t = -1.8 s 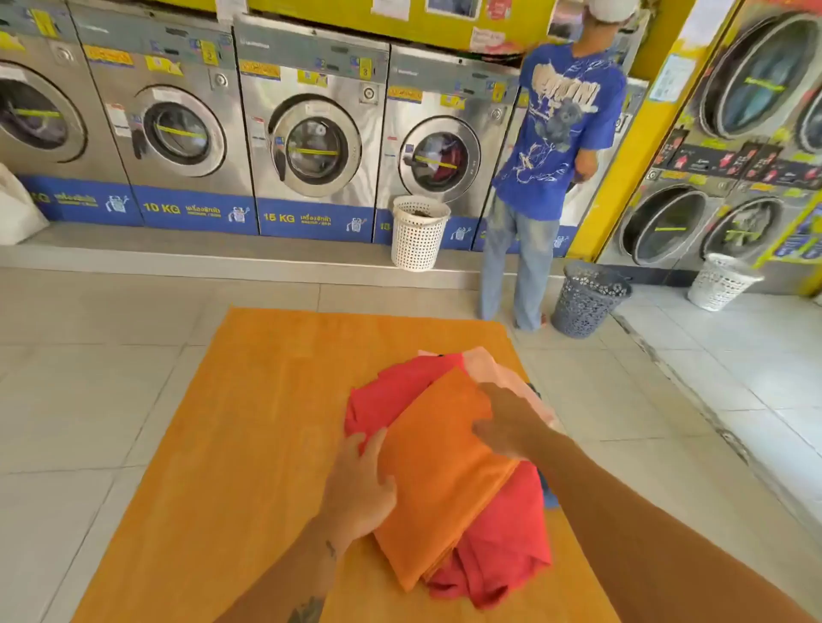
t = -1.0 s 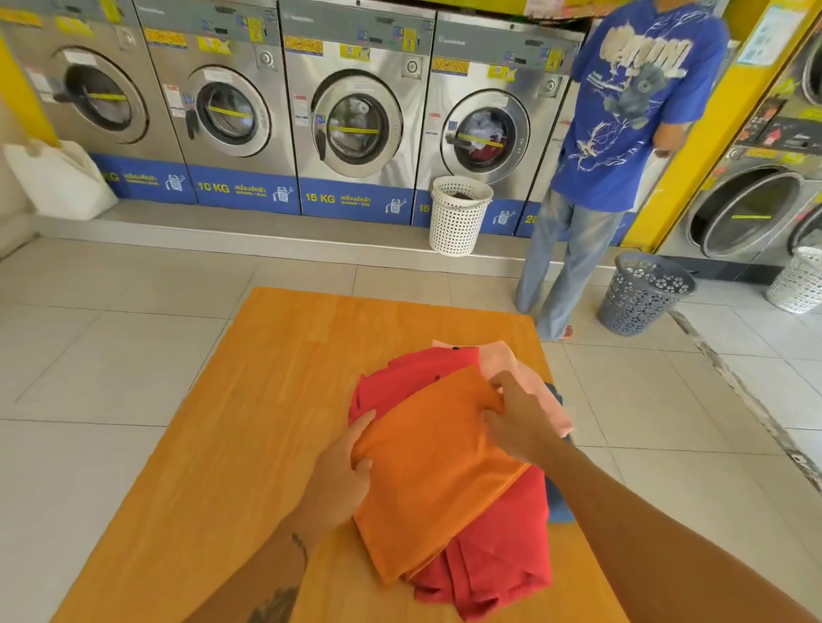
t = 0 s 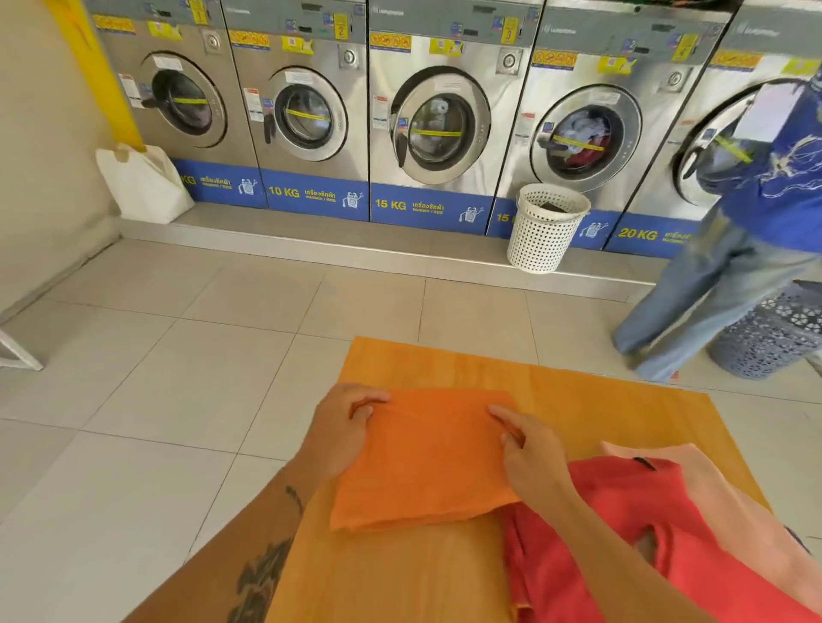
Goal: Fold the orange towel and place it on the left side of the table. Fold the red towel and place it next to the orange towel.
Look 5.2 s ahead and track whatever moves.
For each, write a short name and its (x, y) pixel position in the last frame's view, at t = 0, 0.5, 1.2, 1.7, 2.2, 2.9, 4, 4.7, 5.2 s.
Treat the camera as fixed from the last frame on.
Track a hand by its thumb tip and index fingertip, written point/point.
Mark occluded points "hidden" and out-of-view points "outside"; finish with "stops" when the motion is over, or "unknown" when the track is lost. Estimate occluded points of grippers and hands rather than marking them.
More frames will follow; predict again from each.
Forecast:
orange folded towel: (428, 456) (422, 393) (415, 380) stops
red folded towel: (719, 584) (719, 584) (719, 584) outside outside outside (533, 547) (401, 469) (399, 443)
left hand: (368, 405)/(392, 396) (387, 359)/(400, 348) (532, 515)/(543, 487) outside/(677, 620) outside/(649, 605) outside (467, 515)/(474, 460) (343, 445)/(349, 409) (472, 513)/(484, 472)
right hand: (506, 435)/(487, 407) (473, 413)/(485, 382) (656, 536)/(635, 483) outside/(726, 554) (811, 605)/(767, 566) outside/(781, 562) (616, 514)/(592, 463) (463, 479)/(460, 438) (631, 551)/(631, 494)

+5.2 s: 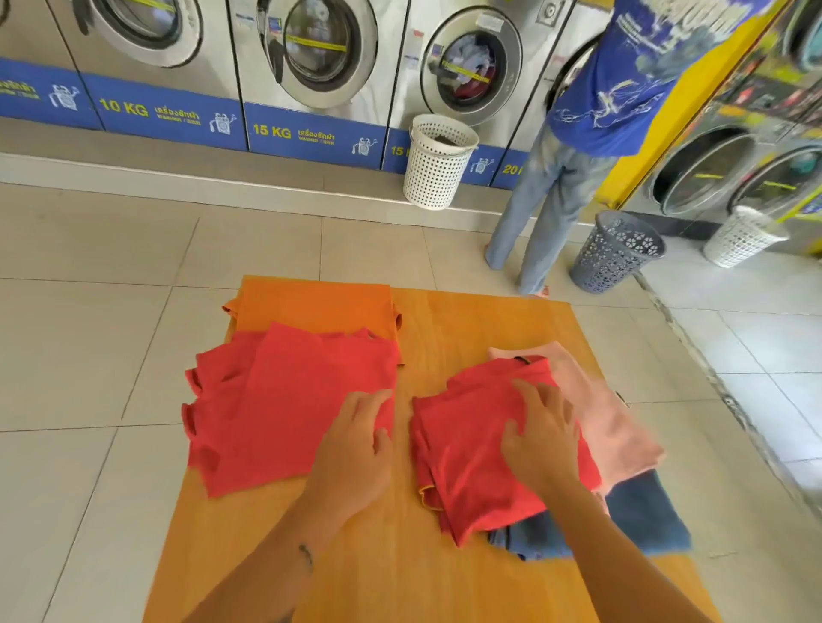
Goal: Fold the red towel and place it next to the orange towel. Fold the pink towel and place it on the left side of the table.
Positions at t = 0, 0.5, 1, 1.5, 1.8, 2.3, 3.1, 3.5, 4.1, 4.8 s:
red folded towel with dark tag: (488, 447) (509, 450) (485, 464) (304, 479) (305, 476) (297, 451) stops
pink folded towel: (604, 421) (604, 421) (604, 421) (604, 421) (604, 421) (604, 421) (567, 430) (572, 428) (569, 433) (575, 435)
left hand: (383, 423)/(392, 386) (474, 460)/(459, 411) (436, 460)/(445, 417) (225, 486)/(238, 434) (218, 489)/(228, 435) (290, 440)/(308, 403) (549, 370)/(557, 346) (558, 370)/(573, 345) (574, 367)/(581, 343) (575, 365)/(558, 341)
right hand: (514, 428)/(514, 384) (542, 436)/(536, 385) (534, 440)/(515, 396) (359, 478)/(358, 426) (352, 492)/(358, 426) (455, 480)/(448, 430) (633, 437)/(628, 426) (643, 434)/(640, 413) (643, 451)/(639, 427) (655, 452)/(657, 423)

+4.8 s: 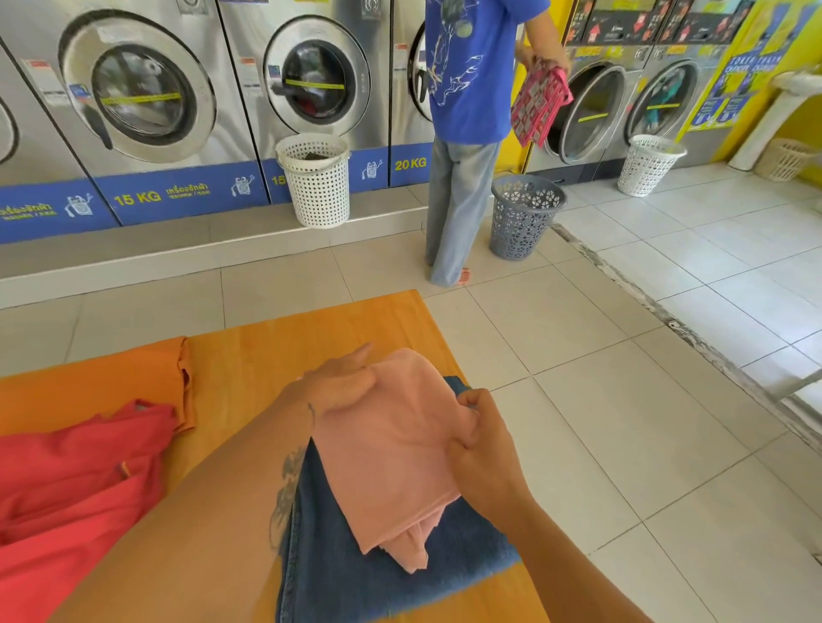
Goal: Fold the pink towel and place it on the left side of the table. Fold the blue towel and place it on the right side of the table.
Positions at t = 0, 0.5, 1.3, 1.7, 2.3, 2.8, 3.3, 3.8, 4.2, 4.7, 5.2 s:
pink folded towel: (392, 450) (383, 430) outside outside outside outside stops
blue folded denim cloth: (372, 565) (372, 565) (372, 565) (372, 565) (372, 565) (372, 565) (399, 508) (397, 479) (364, 387) (360, 385) (372, 379)
left hand: (379, 367)/(376, 341) (317, 388)/(330, 313) outside outside outside outside (323, 549)/(291, 496) (337, 524)/(313, 476) (307, 411)/(284, 379) (261, 442)/(263, 409) outside
right hand: (464, 446)/(451, 413) (470, 425)/(451, 391) outside outside outside outside (478, 515)/(480, 453) (453, 477)/(445, 420) (412, 384)/(410, 342) (390, 403)/(382, 361) (218, 528)/(208, 492)

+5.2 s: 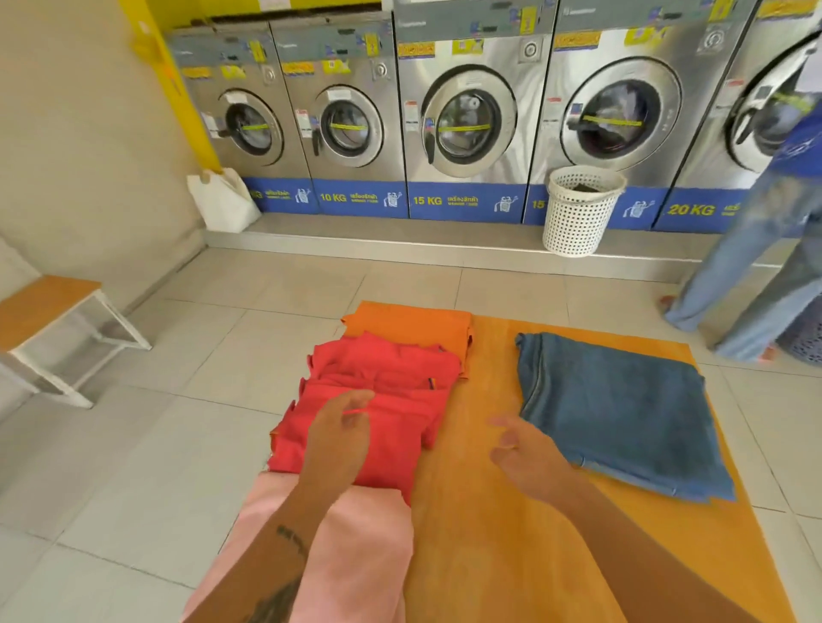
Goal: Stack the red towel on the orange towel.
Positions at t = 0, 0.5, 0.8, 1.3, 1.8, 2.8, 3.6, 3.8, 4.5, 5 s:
red folded towel: (385, 362) (385, 362) (390, 364) (391, 360) (398, 313) (373, 369) stops
red folded towel with dark tag: (375, 434) (375, 434) (375, 434) (375, 434) (375, 434) (372, 376) (393, 300) (394, 317) (377, 326) (377, 326)
pink folded towel: (334, 559) (334, 559) (334, 559) (334, 559) (334, 559) (334, 559) (334, 559) (334, 559) (334, 559) (317, 581)
left hand: (361, 418)/(373, 394) (304, 365)/(315, 349) (342, 349)/(339, 332) (353, 359)/(354, 333) (358, 310)/(357, 288) (340, 370)/(334, 336) (369, 305)/(367, 277) (367, 318)/(368, 296) (327, 375)/(337, 349) (285, 502)/(308, 456)
right hand: (493, 451)/(487, 424) (436, 394)/(443, 382) (445, 361)/(447, 364) (426, 367)/(410, 352) (442, 314)/(424, 296) (438, 359)/(462, 334) (445, 304)/(452, 284) (441, 333)/(456, 313) (423, 395)/(434, 364) (372, 528)/(362, 505)

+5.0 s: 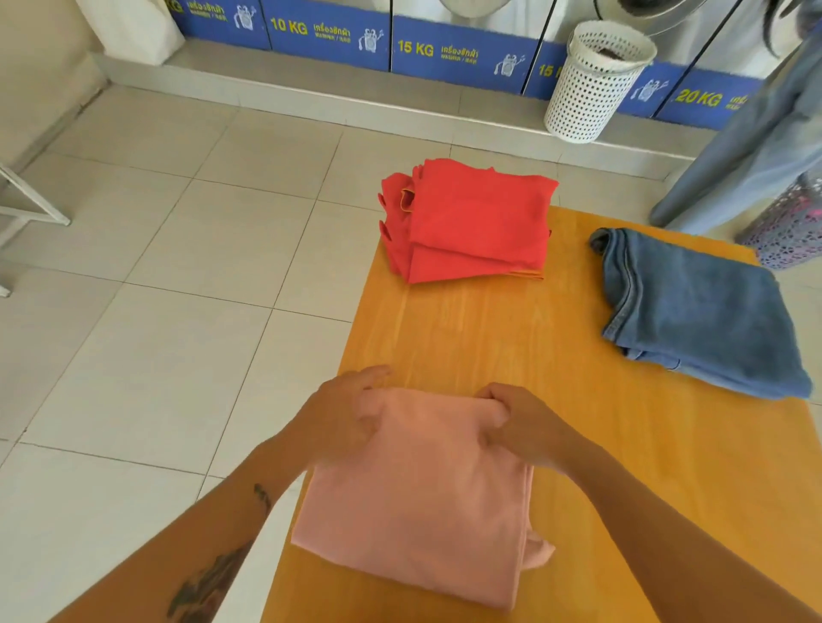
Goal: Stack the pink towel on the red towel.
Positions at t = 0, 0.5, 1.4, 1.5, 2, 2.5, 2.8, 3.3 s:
pink folded towel: (421, 488) (469, 412) (514, 184) (502, 177) (484, 199) (486, 216) (480, 213) (475, 207)
left hand: (376, 416)/(393, 365) (409, 369)/(408, 321) (452, 142)/(456, 99) (444, 131)/(448, 99) (452, 156)/(460, 143) (456, 168)/(451, 166) (455, 176)/(449, 167) (450, 186)/(447, 169)
right hand: (489, 439)/(472, 417) (536, 384)/(559, 353) (555, 177)/(555, 147) (542, 173)/(542, 147) (513, 176)/(507, 151) (510, 174)/(517, 171) (501, 175)/(509, 160) (497, 201)/(515, 178)

